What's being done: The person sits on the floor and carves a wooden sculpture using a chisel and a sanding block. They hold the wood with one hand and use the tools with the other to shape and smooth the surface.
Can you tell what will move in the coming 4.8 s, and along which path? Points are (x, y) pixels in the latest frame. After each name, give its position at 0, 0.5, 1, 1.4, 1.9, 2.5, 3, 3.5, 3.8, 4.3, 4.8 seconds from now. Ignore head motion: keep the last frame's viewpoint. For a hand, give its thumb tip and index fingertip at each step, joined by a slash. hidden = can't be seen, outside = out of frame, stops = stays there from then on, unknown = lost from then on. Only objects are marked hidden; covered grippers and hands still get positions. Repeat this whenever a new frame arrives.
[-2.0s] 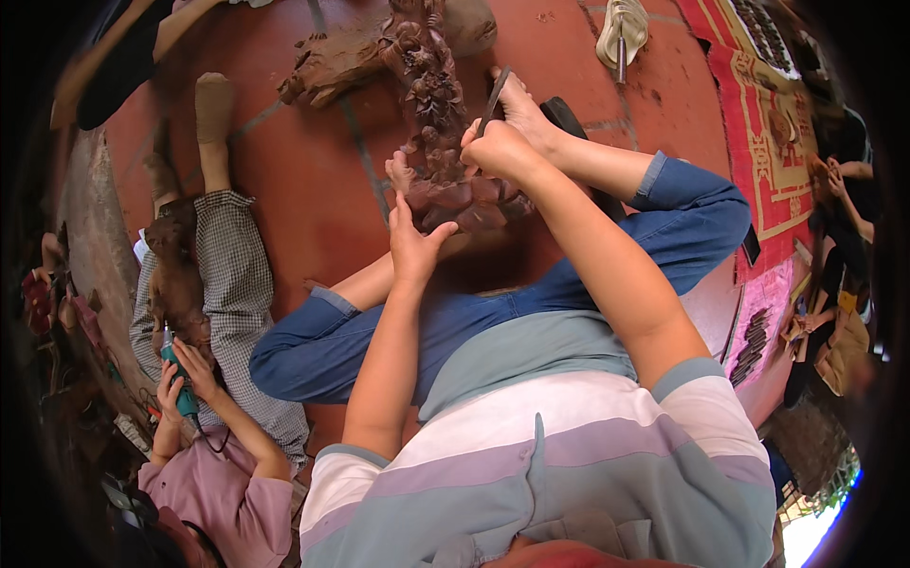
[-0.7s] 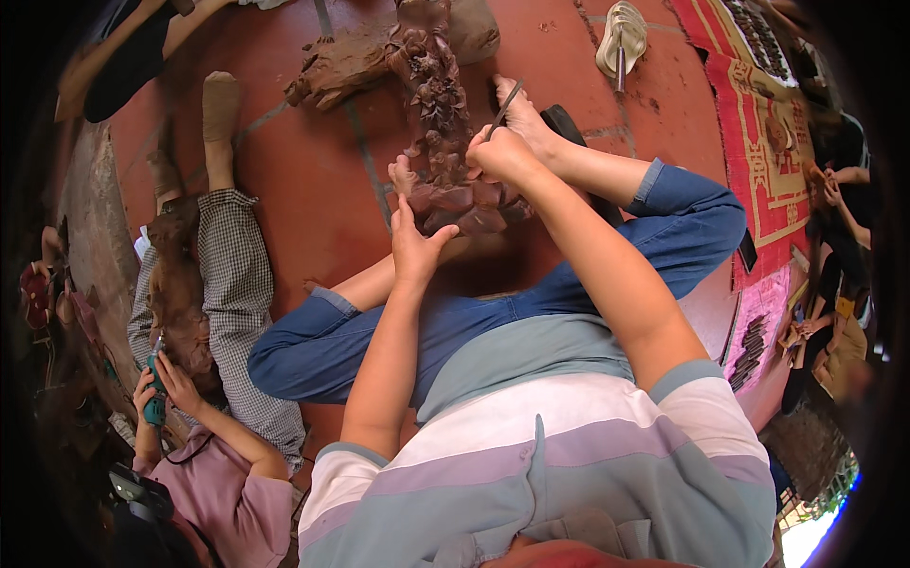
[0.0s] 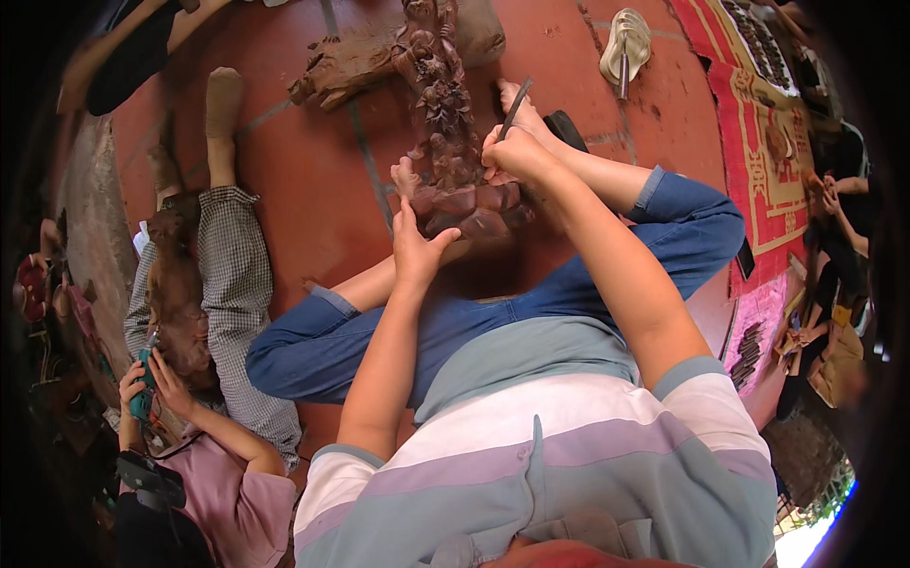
flat dark metal chisel: (509, 118) (521, 128) (536, 163) (530, 164) (553, 166) (540, 165) (520, 162) (535, 144) (530, 136) (532, 158) (542, 183)
left hand: (457, 231)/(401, 196) (455, 231)/(400, 196) (455, 231)/(400, 195) (451, 230)/(395, 195) (526, 265)/(505, 210) (521, 239)/(480, 182) (518, 238)/(465, 183) (524, 234)/(475, 177) (526, 228)/(474, 174) (528, 236)/(476, 180) (518, 245)/(482, 184)
right hand: (477, 156)/(480, 156) (480, 168)/(485, 161) (491, 179)/(502, 178) (489, 180)/(504, 179) (511, 173)/(515, 171) (496, 179)/(504, 176) (483, 179)/(489, 174) (490, 168)/(496, 162) (486, 164)/(491, 157) (492, 172)/(502, 169) (496, 184)/(506, 188)

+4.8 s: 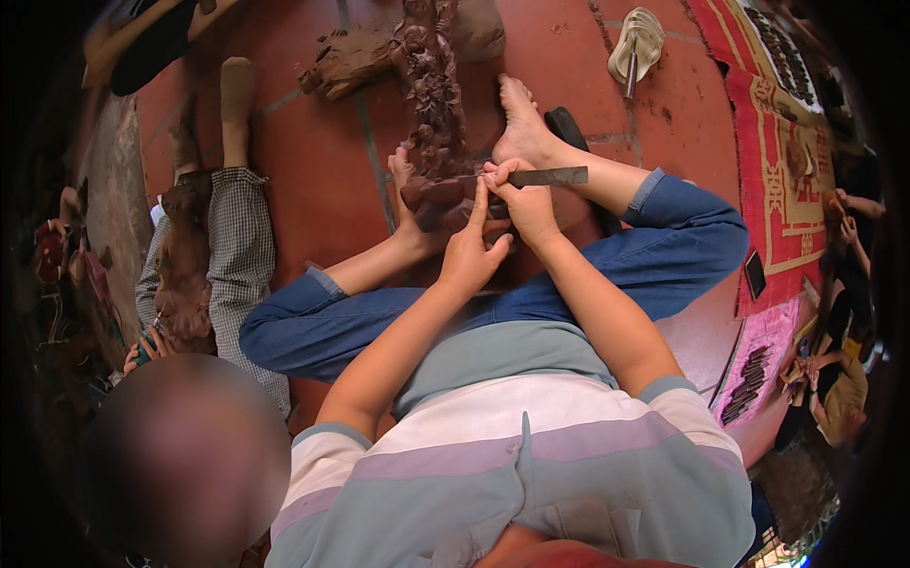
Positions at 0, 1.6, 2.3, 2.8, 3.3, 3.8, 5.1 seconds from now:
flat dark metal chisel: (535, 177) (521, 142) (522, 135) (532, 150) (530, 175) (537, 183) (522, 140)
right hand: (488, 177)/(498, 181) (482, 162)/(489, 158) (481, 159)/(488, 152) (487, 164)/(495, 164) (486, 176)/(493, 179) (492, 179)/(501, 184) (478, 162)/(484, 158)

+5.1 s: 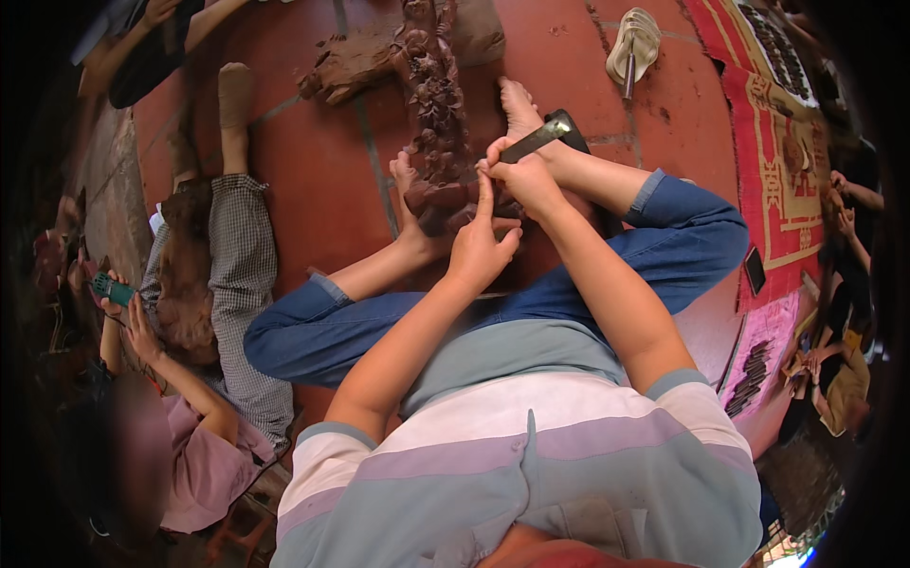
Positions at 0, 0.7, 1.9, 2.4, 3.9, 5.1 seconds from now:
flat dark metal chisel: (525, 145) (507, 122) (472, 209) (444, 264) (461, 231) (465, 224)
left hand: (514, 234)/(474, 173) (520, 219)/(473, 165) (470, 226)/(470, 195) (472, 224)/(469, 211) (459, 228)/(462, 205) (457, 227)/(460, 209)
right hand: (481, 167)/(487, 163) (480, 156)/(480, 147) (474, 223)/(485, 217) (417, 285)/(440, 273) (433, 293)/(442, 292) (435, 289)/(440, 284)

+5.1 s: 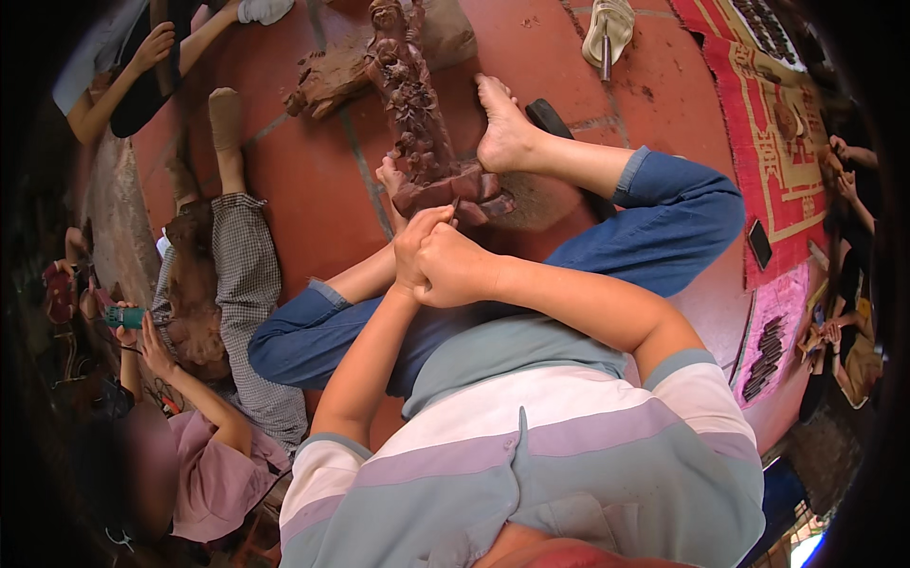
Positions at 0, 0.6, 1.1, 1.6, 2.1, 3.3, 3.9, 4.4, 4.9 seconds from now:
left hand: (446, 224)/(447, 207) (453, 226)/(454, 210) (465, 229)/(465, 212) (455, 228)/(458, 205) (462, 227)/(461, 209) (446, 229)/(449, 208) (446, 231)/(447, 210) (449, 234)/(450, 217) (447, 228)/(447, 209)
right hand: (428, 286)/(432, 281) (436, 289)/(442, 290) (445, 296)/(458, 295) (439, 290)/(451, 290) (445, 288)/(456, 284) (433, 293)/(440, 291) (433, 293)/(440, 291) (438, 297)/(445, 293) (434, 289)/(437, 288)

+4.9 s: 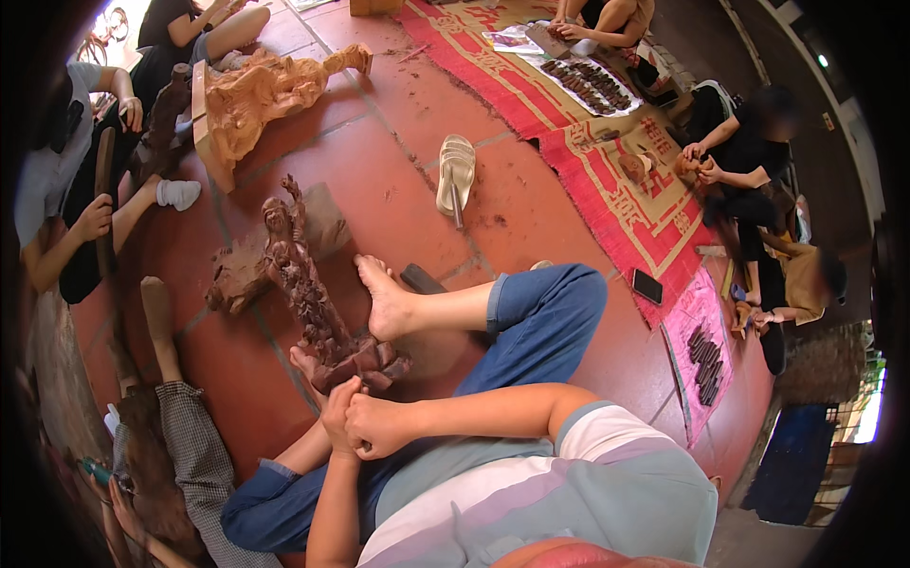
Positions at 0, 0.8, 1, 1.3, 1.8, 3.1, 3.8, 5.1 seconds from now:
right hand: (366, 448)/(368, 446) (375, 449)/(376, 447) (370, 448)/(371, 445) (369, 446)/(372, 444) (371, 452)/(374, 448) (370, 453)/(377, 448) (349, 434)/(369, 417) (378, 450)/(383, 450)

